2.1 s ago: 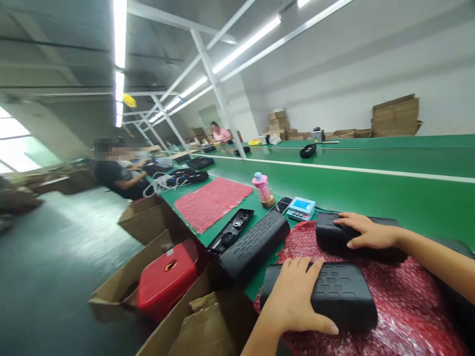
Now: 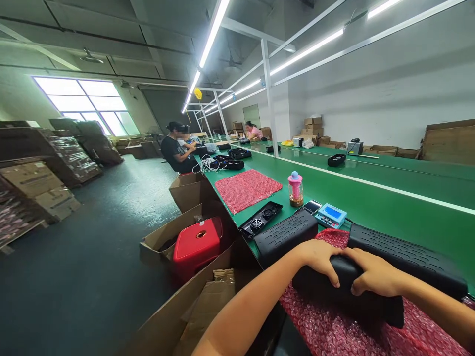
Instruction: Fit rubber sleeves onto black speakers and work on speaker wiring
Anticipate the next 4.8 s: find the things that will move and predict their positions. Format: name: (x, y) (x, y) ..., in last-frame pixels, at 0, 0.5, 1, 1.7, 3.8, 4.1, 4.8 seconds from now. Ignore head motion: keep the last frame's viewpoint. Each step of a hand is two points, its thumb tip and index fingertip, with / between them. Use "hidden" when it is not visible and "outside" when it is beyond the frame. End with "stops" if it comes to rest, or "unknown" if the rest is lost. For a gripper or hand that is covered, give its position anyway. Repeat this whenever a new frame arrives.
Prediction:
black speaker with rubber sleeve: (347, 289) (347, 287) (347, 285) (348, 284) (351, 289) (350, 286) (343, 279)
left hand: (342, 293)/(350, 259) (342, 291)/(351, 258) (328, 286)/(352, 260) (332, 286)/(349, 257) (333, 287)/(349, 257) (332, 284)/(348, 256) (329, 279)/(344, 255)

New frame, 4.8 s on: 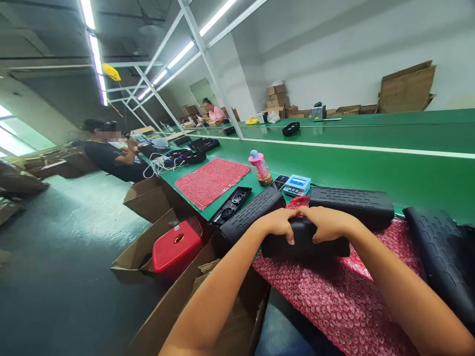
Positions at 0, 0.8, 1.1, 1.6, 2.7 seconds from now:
black speaker with rubber sleeve: (305, 239) (313, 232) (315, 237) (305, 247) hidden
left hand: (293, 244)/(306, 218) (300, 247)/(308, 221) (300, 265)/(306, 227) (263, 221)/(250, 198) (257, 232)/(250, 196)
right hand: (318, 240)/(296, 217) (307, 247)/(302, 220) (305, 260)/(302, 225) (318, 277)/(273, 250) unknown

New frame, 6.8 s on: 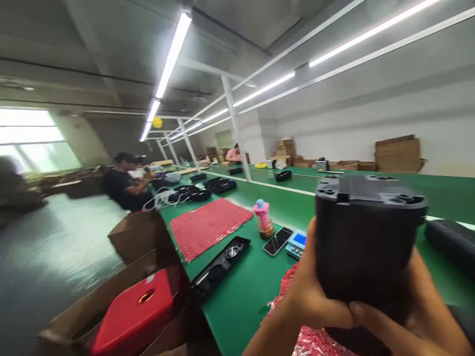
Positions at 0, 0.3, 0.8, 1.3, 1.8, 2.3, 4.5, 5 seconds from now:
black speaker with rubber sleeve: (364, 262) (352, 267) (346, 268) (346, 266) (344, 264) (333, 253) (375, 210) (398, 216)
black speaker with rubber sleeve: (451, 313) (451, 313) (451, 313) (451, 313) (451, 313) (451, 313) (451, 313) (407, 260)
right hand: (357, 294)/(384, 227) (359, 282)/(372, 235) (352, 278)/(369, 231) (354, 273)/(368, 223) (353, 270)/(367, 220) (341, 252)/(346, 217) unknown

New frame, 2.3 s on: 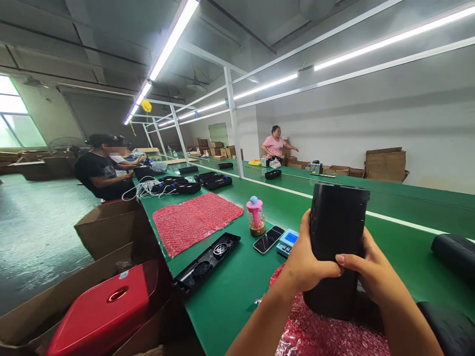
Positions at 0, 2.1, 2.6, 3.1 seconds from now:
black speaker with rubber sleeve: (335, 249) (366, 215) (389, 220) (389, 220)
black speaker with rubber sleeve: (448, 331) (448, 331) (396, 261) (409, 243)
left hand: (343, 271)/(319, 212) (363, 231)/(354, 204) (369, 283)/(370, 252) (357, 286)/(337, 225)

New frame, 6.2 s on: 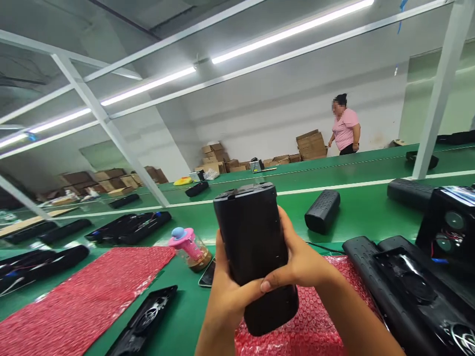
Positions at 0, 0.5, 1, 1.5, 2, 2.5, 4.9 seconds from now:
black speaker with rubber sleeve: (257, 259) (262, 257) (263, 258) (263, 256) (262, 255) (267, 262) (245, 245)
left hand: (274, 273)/(230, 223) (276, 276)/(229, 228) (278, 274)/(230, 228) (277, 274)/(229, 229) (276, 273)/(230, 227) (275, 285)/(231, 228) (261, 271)/(216, 227)

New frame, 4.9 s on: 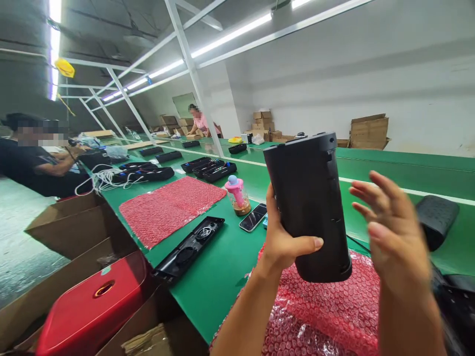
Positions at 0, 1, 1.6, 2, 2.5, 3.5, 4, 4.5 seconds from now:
black speaker with rubber sleeve: (310, 210) (320, 221) (320, 220) (312, 221) (306, 223) (310, 221) (314, 219) (308, 216)
left hand: (327, 242)/(280, 181) (331, 247)/(288, 182) (332, 244)/(291, 183) (317, 238)/(289, 181) (307, 223)/(282, 181) (314, 227)/(280, 178) (314, 247)/(284, 178) (300, 250)/(275, 189)
right hand: (356, 218)/(364, 175) (315, 227)/(336, 177) (316, 223)/(335, 177) (312, 233)/(332, 179) (307, 234)/(326, 183) (306, 226)/(331, 180) (306, 245)/(347, 183) (300, 250)/(339, 188)

